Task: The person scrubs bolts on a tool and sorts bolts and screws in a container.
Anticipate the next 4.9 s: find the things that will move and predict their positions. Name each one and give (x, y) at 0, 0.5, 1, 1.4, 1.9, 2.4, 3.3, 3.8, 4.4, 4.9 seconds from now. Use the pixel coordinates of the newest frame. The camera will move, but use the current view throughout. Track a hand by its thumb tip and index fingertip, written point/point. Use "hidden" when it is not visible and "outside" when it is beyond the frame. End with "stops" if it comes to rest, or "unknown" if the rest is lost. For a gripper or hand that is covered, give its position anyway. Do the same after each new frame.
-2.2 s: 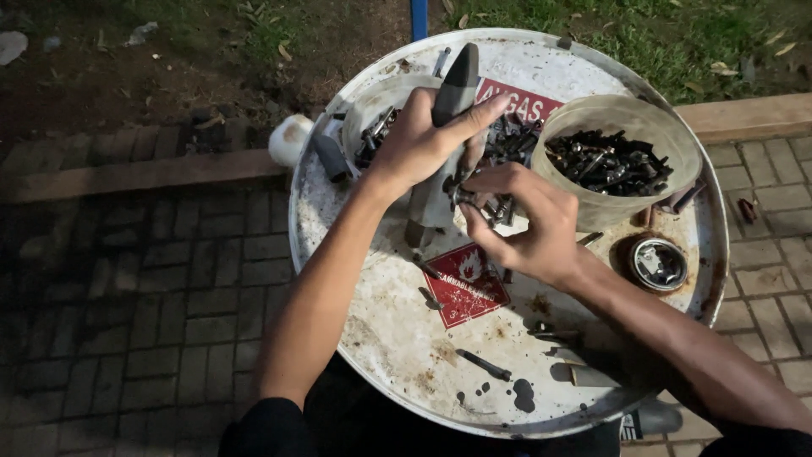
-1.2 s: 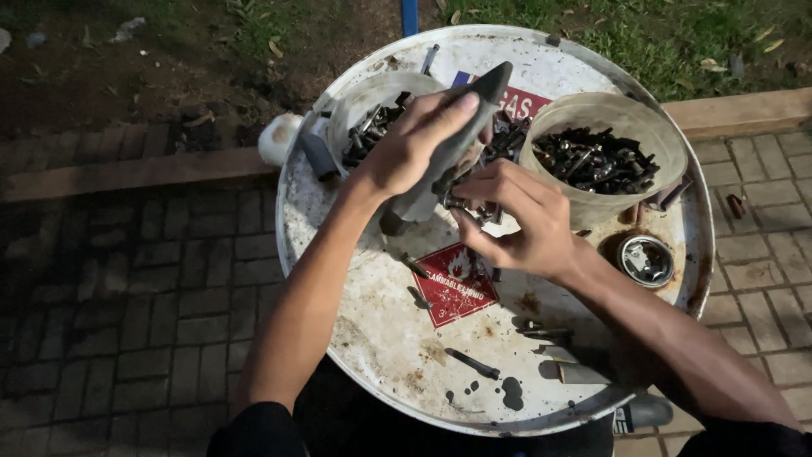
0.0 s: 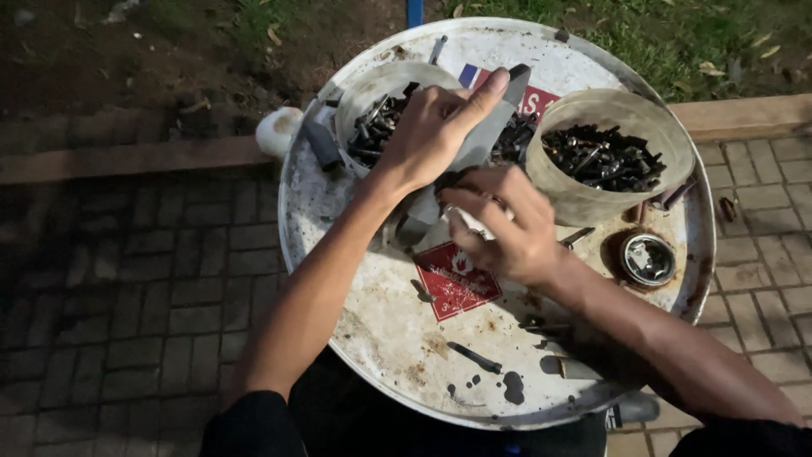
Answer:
grey sanding stone wrapped in sandpaper: (467, 152) (460, 146) (462, 148) (461, 149) (468, 163) (474, 164) (471, 165) stops
metal bolt: (450, 209) (453, 203) (433, 218) (454, 194) (492, 158) (492, 168) (522, 140) (512, 135) (517, 147) (522, 137)
left hand: (498, 93)/(451, 142) (472, 84)/(449, 143) (464, 86)/(496, 131) (466, 75)/(491, 64) (499, 101)/(470, 151) (511, 107)/(472, 164) (507, 100)/(475, 167) (503, 102)/(478, 166) (510, 110)/(479, 172) (508, 112)/(485, 170)
right hand: (453, 202)/(451, 199) (451, 203)/(457, 188) (447, 217)/(435, 218) (458, 196)/(462, 193) (502, 163)/(512, 156) (497, 171)/(503, 161) (515, 144)/(533, 132) (516, 144)/(525, 129) (518, 151)/(527, 140) (523, 142)/(529, 132)

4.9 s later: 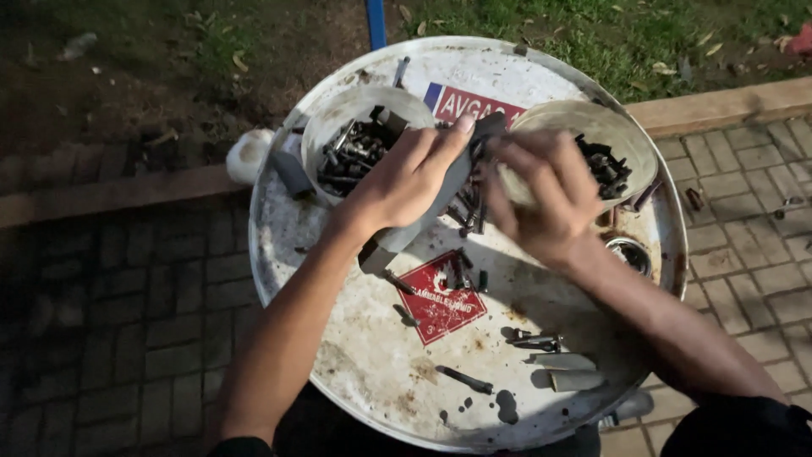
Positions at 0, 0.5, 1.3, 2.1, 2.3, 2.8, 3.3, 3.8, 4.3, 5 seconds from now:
grey sanding stone wrapped in sandpaper: (439, 190) (437, 190) (441, 181) (441, 171) (440, 170) (440, 169) (438, 169) (437, 163) (429, 161) (429, 160)
metal bolt: (486, 155) (486, 151) (438, 215) (410, 242) (402, 249) (423, 232) (423, 226) (422, 221) (416, 231) (417, 227)
left hand: (469, 131)/(454, 188) (463, 125)/(445, 187) (452, 111)/(443, 176) (437, 109)/(423, 164) (442, 104)/(419, 159) (441, 104)/(422, 160) (431, 103)/(432, 160) (426, 100)/(437, 156) (410, 98)/(410, 153) (413, 96)/(408, 153)
right hand: (487, 160)/(493, 150) (486, 158)/(494, 146) (465, 231)/(435, 235) (425, 248)/(415, 259) (414, 253)/(410, 242) (433, 250)/(419, 258) (428, 231)/(427, 220) (427, 226)/(429, 215) (413, 232)/(436, 228) (416, 240)/(427, 225)

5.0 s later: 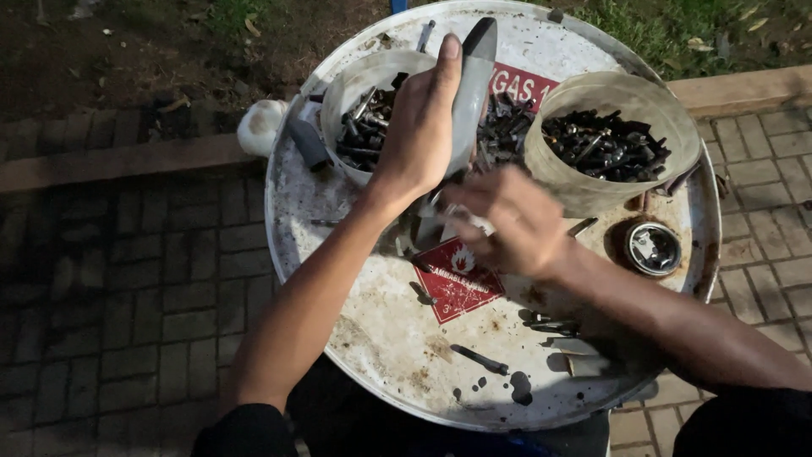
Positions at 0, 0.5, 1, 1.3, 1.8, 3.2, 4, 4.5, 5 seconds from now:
metal bolt: (443, 203) (456, 185) (456, 189) (458, 216) (519, 173) (449, 204) (452, 200) (443, 215) (542, 123)
left hand: (448, 58)/(437, 123) (452, 52)/(440, 115) (444, 57)/(445, 125) (448, 51)/(439, 120) (451, 47)/(440, 118) (456, 55)/(441, 123) (465, 59)/(443, 124) (462, 59)/(443, 127) (458, 57)/(440, 125)
right hand: (441, 216)/(454, 202) (447, 198)/(463, 178) (449, 199)/(466, 190) (452, 223)/(446, 211) (531, 176)/(509, 157) (455, 217)/(451, 206) (466, 205)/(449, 225) (440, 220)/(444, 221) (561, 132)/(547, 107)

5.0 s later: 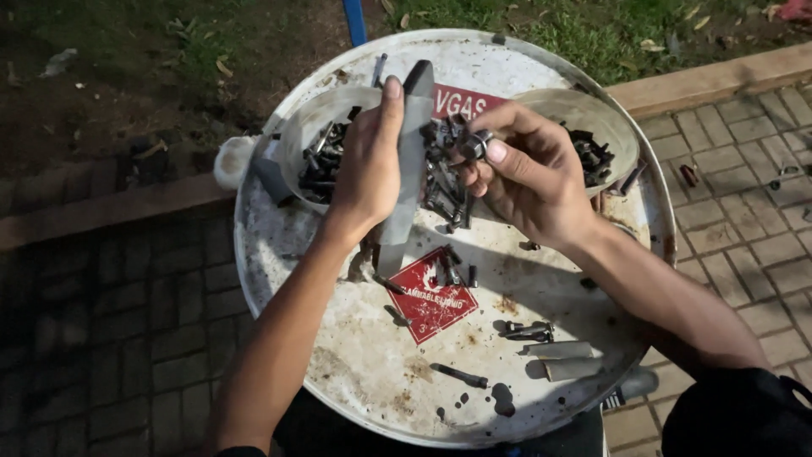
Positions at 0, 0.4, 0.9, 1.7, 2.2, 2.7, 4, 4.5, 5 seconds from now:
grey sanding stone wrapped in sandpaper: (407, 169) (411, 171) (412, 170) (414, 174) (419, 180) (422, 185) stops
metal bolt: (473, 146) (493, 145) (495, 151) (488, 161) (454, 148) (456, 150) (445, 169) (451, 167) (449, 156)
left hand: (389, 94)/(385, 155) (396, 99)/(387, 159) (395, 101)/(398, 159) (403, 106)/(397, 165) (421, 114)/(408, 172) (428, 114)/(406, 174) (429, 111)/(418, 180) (435, 113)/(418, 181) (438, 111)/(416, 181)
right hand: (490, 153)/(475, 131) (507, 151)/(494, 137) (503, 157)/(499, 141) (497, 161)/(489, 154) (455, 164)/(466, 142) (455, 164)/(469, 141) (450, 179)/(450, 166) (453, 180)/(456, 166) (450, 167)/(455, 149)

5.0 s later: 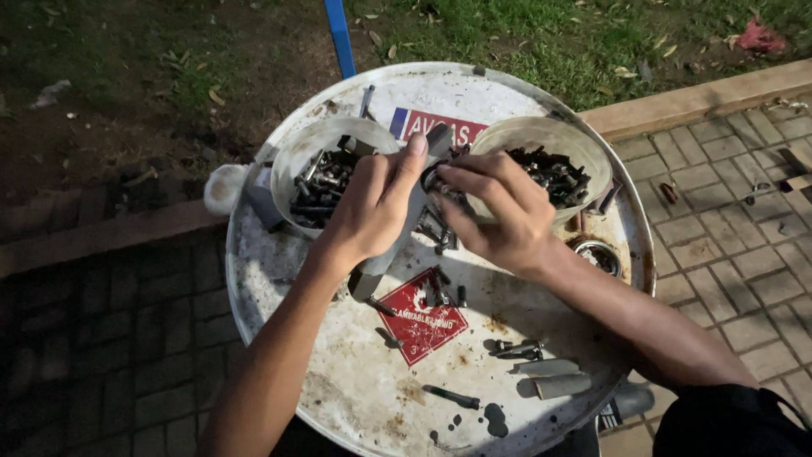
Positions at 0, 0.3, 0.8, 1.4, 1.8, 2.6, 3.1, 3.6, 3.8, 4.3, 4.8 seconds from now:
metal bolt: (436, 182) (435, 182) (437, 177) (441, 174) (437, 186) (442, 180) (434, 197) (439, 184) (444, 173) (409, 229) (384, 265)
left hand: (425, 141)/(406, 205) (425, 140)/(408, 208) (427, 143)/(409, 208) (420, 147)/(411, 210) (426, 154)/(426, 196) (422, 149)/(404, 211) (431, 153)/(406, 215) (428, 147)/(405, 215) (426, 151)/(403, 216) (413, 139)/(404, 204) (394, 137)/(385, 192)
right hand: (438, 192)/(442, 175) (441, 189)/(442, 180) (440, 187)/(445, 173) (445, 187)/(449, 178) (441, 198)/(442, 184) (444, 190)/(451, 178) (434, 205)/(447, 196) (445, 193)/(444, 180) (449, 181)/(449, 168) (413, 238)/(407, 233) (392, 273)/(387, 271)

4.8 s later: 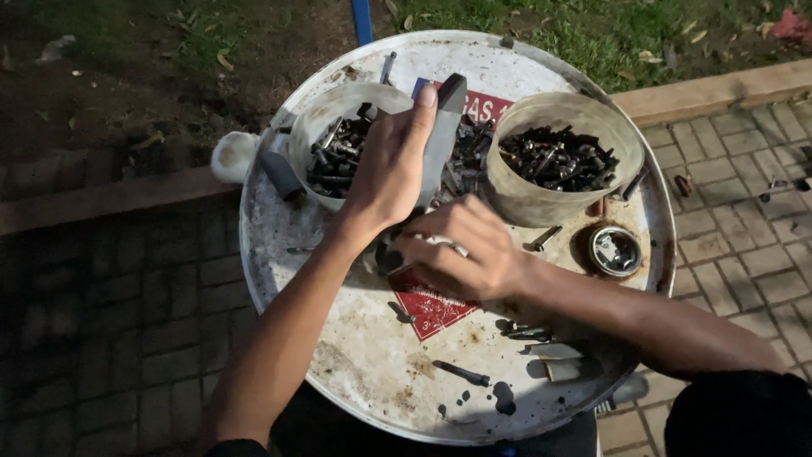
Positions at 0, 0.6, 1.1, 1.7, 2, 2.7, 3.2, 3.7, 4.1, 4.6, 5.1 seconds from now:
grey sanding stone wrapped in sandpaper: (428, 170) (428, 171) (426, 170) (410, 170) (415, 176) stops
metal bolt: (403, 239) (401, 241) (406, 240) (456, 201) (416, 250) (419, 236) (407, 250) (399, 256) (421, 226) (419, 230) (411, 257)
left hand: (425, 103)/(409, 162) (424, 103)/(414, 164) (427, 100)/(409, 159) (400, 90)/(445, 137) (412, 90)/(463, 132) (418, 99)/(447, 147) (419, 105)/(449, 146) (416, 100)/(449, 141) (417, 102)/(452, 146) (414, 100)/(447, 140) (415, 100)/(444, 145)
right hand: (411, 248)/(406, 245) (408, 257)/(402, 249) (406, 247)/(406, 239) (460, 208)/(464, 198) (423, 262)/(416, 260) (422, 241)/(421, 237) (426, 247)/(417, 254) (403, 264)/(402, 253) (432, 229)/(431, 228) (430, 220)/(422, 225) (407, 261)/(419, 253)

